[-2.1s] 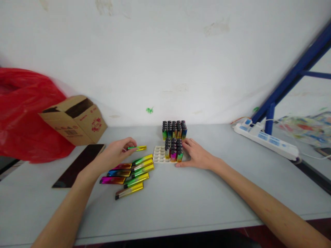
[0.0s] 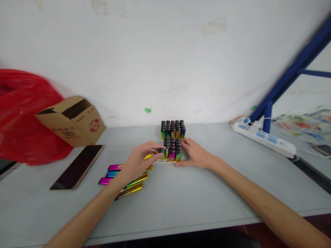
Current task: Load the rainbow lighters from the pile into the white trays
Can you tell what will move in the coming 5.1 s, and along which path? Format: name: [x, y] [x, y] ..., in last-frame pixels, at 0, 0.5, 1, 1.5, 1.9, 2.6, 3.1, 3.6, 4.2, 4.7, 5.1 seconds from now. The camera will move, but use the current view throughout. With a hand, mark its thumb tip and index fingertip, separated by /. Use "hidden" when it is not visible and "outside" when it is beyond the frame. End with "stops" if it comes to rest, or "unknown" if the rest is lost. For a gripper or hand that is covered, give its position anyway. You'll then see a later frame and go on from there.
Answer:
green-gold lighter: hidden hidden hidden [142, 157] [140, 156] [138, 141] [144, 150] [146, 147] [159, 146] stops
left hand: [163, 155]/[166, 150] [166, 157]/[168, 152] [155, 156]/[153, 154] [145, 162]/[144, 157] [139, 158]/[137, 157] [142, 136]/[144, 137] [148, 144]/[147, 154] [151, 142]/[155, 145] [162, 146]/[164, 144] [159, 147]/[161, 140] [123, 166]/[124, 158]

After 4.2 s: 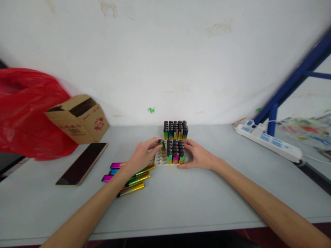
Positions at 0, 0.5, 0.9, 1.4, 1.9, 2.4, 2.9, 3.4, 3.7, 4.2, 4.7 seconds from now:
magenta-gold lighter: [117, 165] [117, 165] [117, 165] [128, 144] [140, 139] [142, 145] [142, 145] [147, 146] [161, 147] [163, 147] [164, 148]
left hand: [164, 146]/[166, 144] [161, 147]/[163, 140] [126, 164]/[127, 157] [130, 149]/[129, 145] [146, 137]/[149, 139] [146, 141]/[143, 153] [145, 140]/[144, 151] [150, 140]/[152, 146] [162, 146]/[162, 144] [165, 151]/[165, 144] [144, 160]/[141, 156]

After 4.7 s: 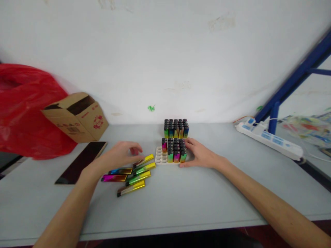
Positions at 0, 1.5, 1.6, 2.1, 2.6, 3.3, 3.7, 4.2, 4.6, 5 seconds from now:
silver-gold lighter: [144, 161] [145, 149] [146, 149] [144, 149] [148, 148] [161, 149] [164, 150] stops
green-gold lighter: [144, 169] [144, 169] [144, 169] [144, 169] [144, 169] [144, 169] [144, 169] [146, 167] [137, 145] [144, 147]
left hand: [144, 158]/[142, 155] [150, 142]/[146, 154] [150, 143]/[147, 153] [149, 140]/[148, 150] [154, 141]/[154, 144] [163, 151]/[166, 147] [163, 154]/[160, 150] [142, 170]/[140, 167] [139, 146]/[138, 144] [150, 141]/[150, 141]

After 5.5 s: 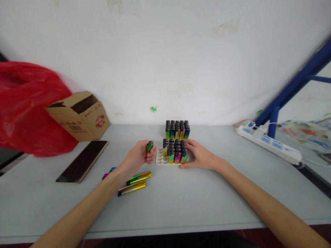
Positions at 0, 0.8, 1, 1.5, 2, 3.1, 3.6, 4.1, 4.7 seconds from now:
green-gold lighter: [149, 147] [160, 151] [164, 152] stops
magenta-gold lighter: [105, 176] [105, 176] [105, 176] [111, 176] [116, 176] [141, 123] [147, 141] stops
left hand: [152, 142]/[150, 153] [163, 148]/[163, 147] [165, 153]/[167, 150] [160, 154]/[158, 144] [116, 177]/[121, 167] [144, 120]/[144, 123] [150, 134]/[148, 146] [150, 139]/[147, 148] [150, 136]/[150, 146]

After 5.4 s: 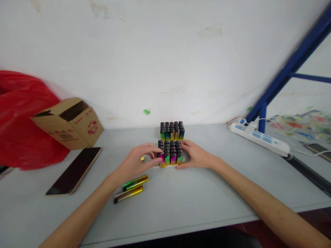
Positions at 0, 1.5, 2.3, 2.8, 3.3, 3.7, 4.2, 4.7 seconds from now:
blue-gold lighter: [142, 159] [140, 152] [140, 147] [140, 148] [153, 147] stops
green-gold lighter: [136, 183] [136, 183] [136, 183] [136, 183] [136, 183] [136, 183] [137, 183] [136, 160]
silver-gold lighter: [128, 194] [128, 194] [128, 194] [128, 194] [128, 194] [128, 194] [128, 195] [137, 164]
left hand: [162, 159]/[164, 156] [139, 155]/[137, 151] [144, 139]/[142, 153] [144, 139]/[147, 148] [156, 147]/[159, 145] [153, 151]/[155, 145] [130, 196]/[135, 181] [139, 167]/[137, 162]

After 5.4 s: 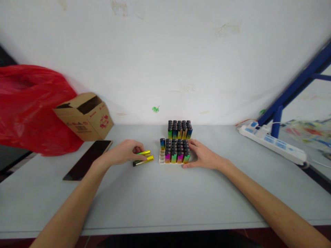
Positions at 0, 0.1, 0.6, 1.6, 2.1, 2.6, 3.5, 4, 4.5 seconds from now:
green-gold lighter: [142, 154] [142, 145] [146, 139] [144, 143] [156, 145] [162, 147] stops
silver-gold lighter: [143, 161] [143, 161] [143, 161] [143, 161] [143, 161] [145, 156] [148, 151] [147, 146] [149, 146]
left hand: [148, 158]/[142, 158] [148, 149]/[144, 152] [152, 139]/[150, 140] [148, 137]/[145, 148] [159, 142]/[159, 142] [164, 149]/[166, 147] [147, 154]/[143, 152] [152, 136]/[153, 137] [154, 133]/[155, 147]

